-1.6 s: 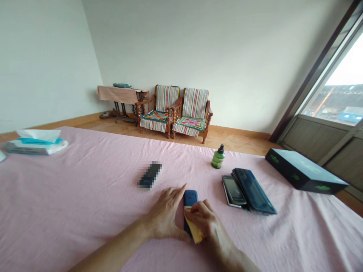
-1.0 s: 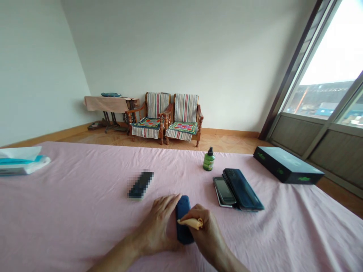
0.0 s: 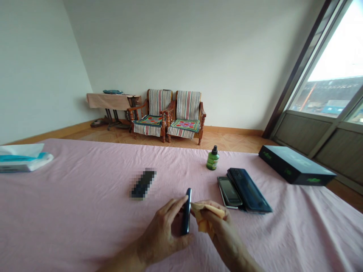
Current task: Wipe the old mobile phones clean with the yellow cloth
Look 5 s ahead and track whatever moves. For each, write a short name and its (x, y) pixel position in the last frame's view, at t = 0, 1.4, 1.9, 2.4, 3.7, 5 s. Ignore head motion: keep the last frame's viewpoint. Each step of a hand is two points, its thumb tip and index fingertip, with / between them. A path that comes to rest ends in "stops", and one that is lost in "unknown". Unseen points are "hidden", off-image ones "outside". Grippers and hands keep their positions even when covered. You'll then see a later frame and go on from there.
blue keypad phone: (187, 212) (187, 208) (191, 206) (192, 210) (186, 203) hidden
yellow cloth: (205, 215) (192, 247) (214, 210) (216, 208) (202, 221) (253, 227)
left hand: (192, 237)/(190, 199) (189, 231)/(187, 218) (183, 211)/(180, 211) (188, 227)/(190, 215) (185, 212)/(190, 207) unknown
right hand: (200, 210)/(197, 208) (185, 242)/(178, 239) (208, 203)/(206, 206) (211, 201)/(209, 202) (200, 218)/(194, 200) (251, 224)/(245, 211)

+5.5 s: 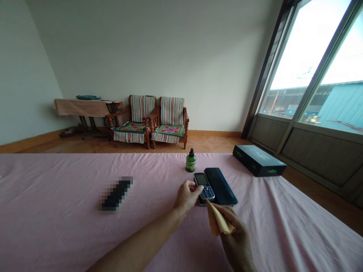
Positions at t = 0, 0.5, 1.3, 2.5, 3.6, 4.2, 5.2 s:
yellow cloth: (218, 220) (218, 222) (212, 228) (210, 228) (172, 224) (161, 222) (170, 214)
black keypad phone: (117, 194) (117, 194) (119, 195) (161, 224) (164, 228) (163, 231) (165, 228)
left hand: (200, 185)/(199, 183) (198, 185)/(195, 180) (120, 200)/(117, 183) (164, 252)/(163, 194) (164, 262)/(165, 205) stops
right hand: (216, 219)/(211, 207) (216, 220)/(212, 208) (212, 231)/(208, 213) (208, 231)/(204, 215) (175, 222)/(166, 223) (165, 214)/(159, 218) (172, 210)/(163, 213)

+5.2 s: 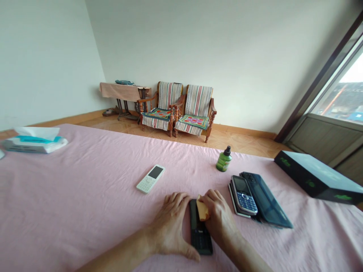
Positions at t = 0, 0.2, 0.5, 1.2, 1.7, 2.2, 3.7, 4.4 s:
yellow cloth: (202, 210) (194, 214) (194, 213) (193, 213) (199, 238) (196, 221) (212, 240) (207, 240)
left hand: (201, 262)/(196, 202) (202, 262)/(197, 204) (202, 262)/(197, 204) (201, 260)/(197, 205) (198, 258)/(195, 202) (200, 259)/(196, 204) (198, 256)/(196, 199) (197, 255)/(196, 200)
right hand: (204, 207)/(195, 208) (201, 208)/(191, 208) (200, 208)/(191, 209) (197, 207)/(188, 208) (194, 231)/(189, 234) (195, 216)/(188, 219) (209, 234)/(202, 238) (207, 239)/(199, 241)

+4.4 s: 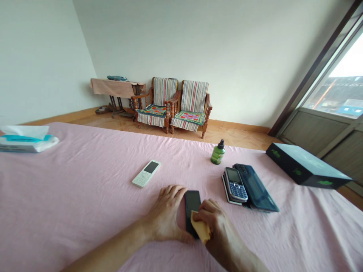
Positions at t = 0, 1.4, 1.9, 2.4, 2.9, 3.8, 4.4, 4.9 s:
yellow cloth: (201, 227) (207, 236) (203, 234) (207, 232) (208, 228) (209, 224) stops
right hand: (201, 227)/(193, 229) (210, 234)/(196, 232) (203, 229)/(194, 235) (206, 228)/(197, 234) (205, 222)/(198, 227) (203, 220)/(198, 225) (204, 215)/(199, 222) (206, 220)/(199, 227)

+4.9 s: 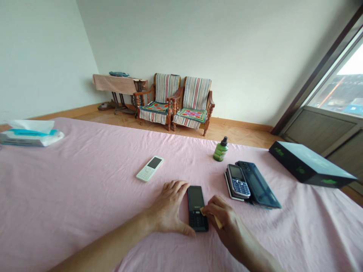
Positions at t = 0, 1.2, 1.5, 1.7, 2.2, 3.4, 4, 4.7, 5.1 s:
yellow cloth: (213, 218) (205, 216) (205, 217) (207, 216) (212, 214) (214, 220) (217, 220) (204, 227) (217, 223)
right hand: (208, 214)/(202, 220) (202, 211)/(195, 219) (202, 213)/(195, 221) (204, 212)/(198, 219) (209, 210)/(202, 217) (209, 218)/(202, 227) (212, 220)/(205, 227) (198, 222)/(191, 234) (212, 223)/(204, 230)

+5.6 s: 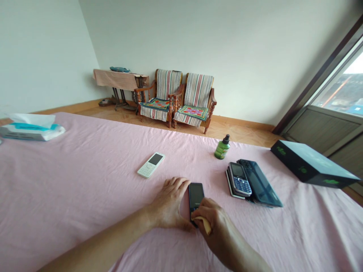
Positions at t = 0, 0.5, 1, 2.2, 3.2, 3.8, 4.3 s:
yellow cloth: (204, 223) (204, 223) (215, 223) (208, 225) (211, 228) (207, 227) (204, 227)
right hand: (201, 219)/(194, 228) (200, 219)/(193, 229) (212, 222)/(205, 230) (204, 221)/(196, 230) (204, 220)/(198, 233) (205, 222)/(197, 232) (202, 221)/(195, 234)

